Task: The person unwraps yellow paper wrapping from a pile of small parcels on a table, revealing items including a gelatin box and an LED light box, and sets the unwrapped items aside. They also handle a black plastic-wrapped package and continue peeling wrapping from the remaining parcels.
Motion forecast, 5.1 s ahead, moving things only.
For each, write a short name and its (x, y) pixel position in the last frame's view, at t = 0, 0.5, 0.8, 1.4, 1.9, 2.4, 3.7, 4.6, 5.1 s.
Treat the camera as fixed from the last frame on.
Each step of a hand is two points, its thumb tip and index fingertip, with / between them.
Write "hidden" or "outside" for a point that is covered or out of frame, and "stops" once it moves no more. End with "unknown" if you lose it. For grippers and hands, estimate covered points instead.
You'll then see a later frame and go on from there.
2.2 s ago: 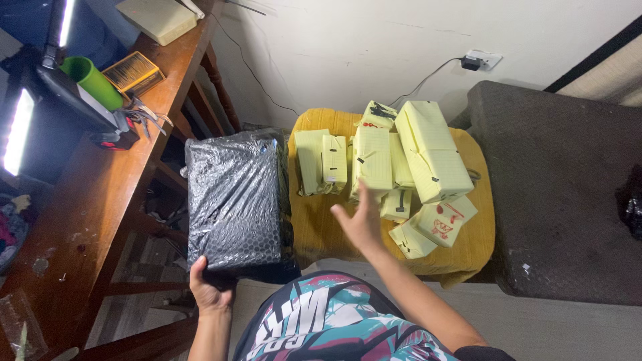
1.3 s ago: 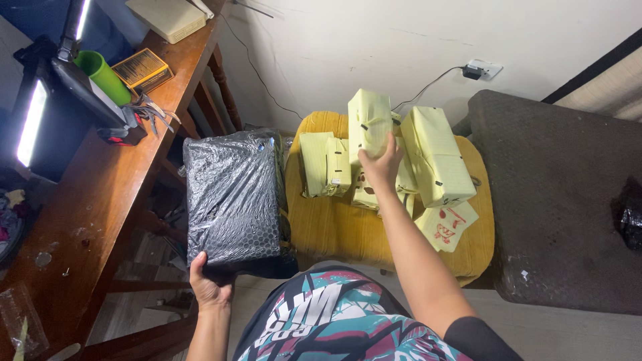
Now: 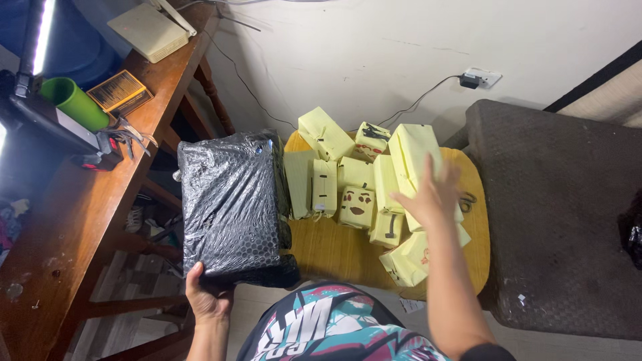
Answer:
black plastic-wrapped package: (233, 208) (234, 219) (231, 220) (248, 207) (264, 213) (256, 223) outside (483, 301) (405, 304)
long yellow paper-wrapped parcel: (419, 168) (373, 145) (335, 146) (367, 154) stops
small yellow parcel with red drawing and black tape strips: (425, 251) (425, 251) (425, 251) (443, 238) (446, 240) (410, 186) (446, 300) (474, 220) (388, 166)
left hand: (199, 265)/(208, 247) (198, 272)/(205, 252) (196, 277)/(202, 255) (203, 264)/(214, 244) (214, 264)/(226, 247) (209, 275)/(221, 256) (415, 240)/(425, 220) (301, 332)/(304, 287) (271, 351)/(275, 307)
right hand: (393, 196)/(428, 154) (366, 190)/(392, 157) (317, 173)/(344, 144) (417, 231)/(472, 219) (422, 241)/(470, 226) (387, 186)/(419, 163) (450, 271)/(425, 261) (450, 216)/(450, 202) (370, 157)/(388, 154)

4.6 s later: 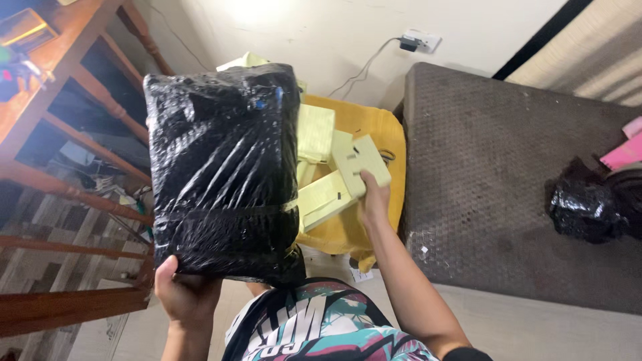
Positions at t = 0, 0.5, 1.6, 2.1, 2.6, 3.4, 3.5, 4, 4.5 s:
black plastic-wrapped package: (226, 172) (172, 180) (312, 148) (378, 216) (337, 214) (349, 208) stops
small yellow parcel with red drawing and black tape strips: (362, 165) (293, 117) (259, 133) (259, 133) (259, 133) (259, 133) (259, 133) (263, 142) (239, 166)
wide yellow paper-wrapped parcel: (324, 200) (324, 200) (386, 223) (517, 218) (363, 106) (347, 121) stops
left hand: (173, 257)/(191, 223) (143, 274)/(162, 241) (251, 192)/(279, 184) (330, 205)/(329, 194) (311, 205)/(300, 195) (285, 162)/(260, 131) (285, 160)/(263, 130) (266, 153)/(254, 147) (251, 196)/(241, 159)
right hand: (364, 173)/(369, 162) (293, 116)/(314, 115) (387, 253)/(407, 223) (484, 244)/(547, 254) (368, 134)/(401, 101) (346, 159)/(363, 132) (341, 184)/(355, 161) (307, 229)/(301, 192) (280, 175)/(275, 165)

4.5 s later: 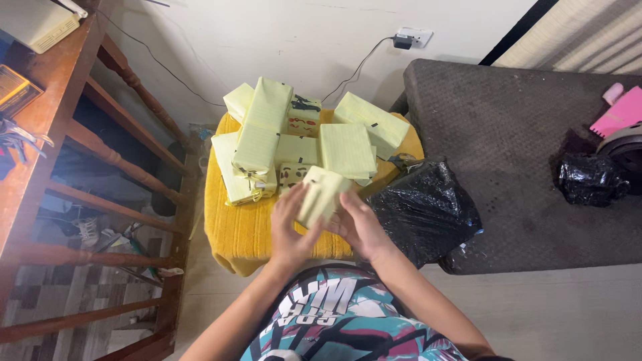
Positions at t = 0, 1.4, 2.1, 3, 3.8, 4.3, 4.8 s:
small yellow parcel with red drawing and black tape strips: (321, 198) (346, 208) (332, 209) (324, 211) (326, 204) (327, 206) (327, 209)
left hand: (321, 223)/(303, 187) (344, 197)/(346, 186) (325, 186)/(327, 184) (317, 189)/(314, 186) (320, 188)/(317, 184) (323, 185)/(321, 182) (318, 189)/(317, 181)
right hand: (344, 196)/(330, 185) (361, 195)/(350, 182) (344, 188)/(333, 183) (336, 193)/(329, 185) (338, 186)/(333, 175) stops

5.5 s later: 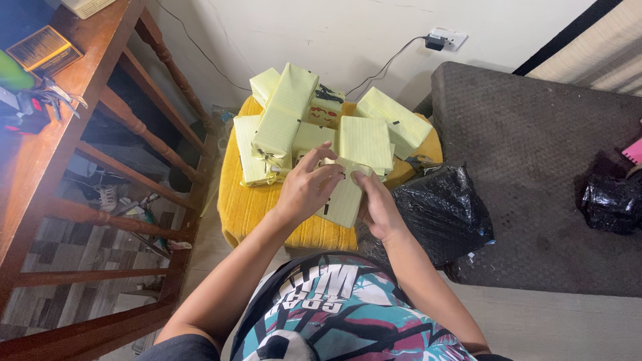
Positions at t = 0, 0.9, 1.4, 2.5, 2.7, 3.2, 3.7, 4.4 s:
small yellow parcel with red drawing and black tape strips: (343, 193) (349, 186) (351, 184) (346, 185) (342, 189) (335, 191) (342, 196) (358, 194)
left hand: (339, 177)/(340, 172) (328, 179)/(325, 178) (330, 174)/(330, 166) (335, 174)/(334, 169) (330, 178)/(325, 174) (327, 178)/(325, 174) (332, 182)/(330, 179) (338, 193)/(336, 188)
right hand: (360, 174)/(352, 165) (372, 169)/(356, 166) (370, 171)/(363, 162) (362, 176)/(357, 165) (359, 179)/(350, 170) (352, 177)/(338, 174) (359, 184)/(347, 179) (377, 183)/(361, 177)

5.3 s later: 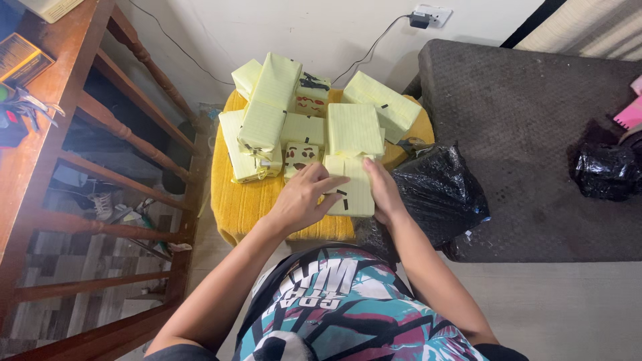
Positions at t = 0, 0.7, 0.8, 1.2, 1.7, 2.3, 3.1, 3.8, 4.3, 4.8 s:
left hand: (337, 197)/(344, 180) (341, 198)/(342, 192) (341, 198)/(342, 192) (339, 198)/(339, 193) (337, 188)/(337, 186) (336, 190)/(339, 180) (336, 192)/(337, 188) (336, 191)/(336, 181) (339, 193)/(341, 188) (336, 189)/(336, 183)
right hand: (368, 159)/(354, 157) (359, 151)/(346, 153) (358, 152)/(344, 154) (356, 155)/(343, 158) (360, 145)/(347, 149) (351, 146)/(346, 151) (347, 150)/(344, 153) (359, 149)/(345, 152) (363, 151)/(348, 155) (370, 150)/(352, 153)

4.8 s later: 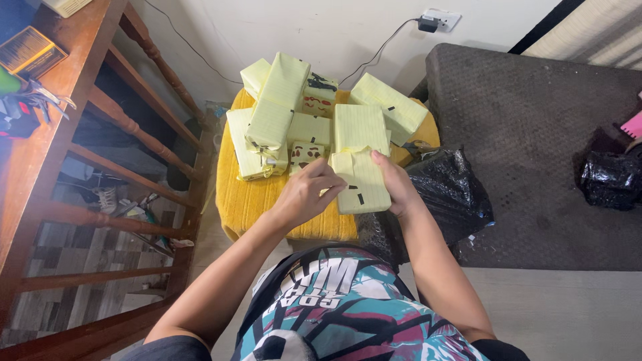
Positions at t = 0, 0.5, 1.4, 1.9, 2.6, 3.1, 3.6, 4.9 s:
small yellow parcel with red drawing and black tape strips: (360, 182) (358, 173) (357, 176) (359, 175) (367, 172) (360, 170) (359, 161) (347, 166)
left hand: (342, 190)/(342, 184) (342, 180)/(341, 177) (335, 179)/(334, 175) (340, 190)/(337, 189) (330, 189)/(328, 186) (331, 181)/(333, 190) (337, 186)/(332, 188) (327, 190)/(330, 185)
right hand: (377, 152)/(359, 154) (382, 150)/(373, 141) (378, 151)/(367, 147) (382, 152)/(365, 147) (395, 151)/(380, 150) (386, 148)/(379, 140) (383, 145)/(384, 129) (369, 148)/(366, 139)

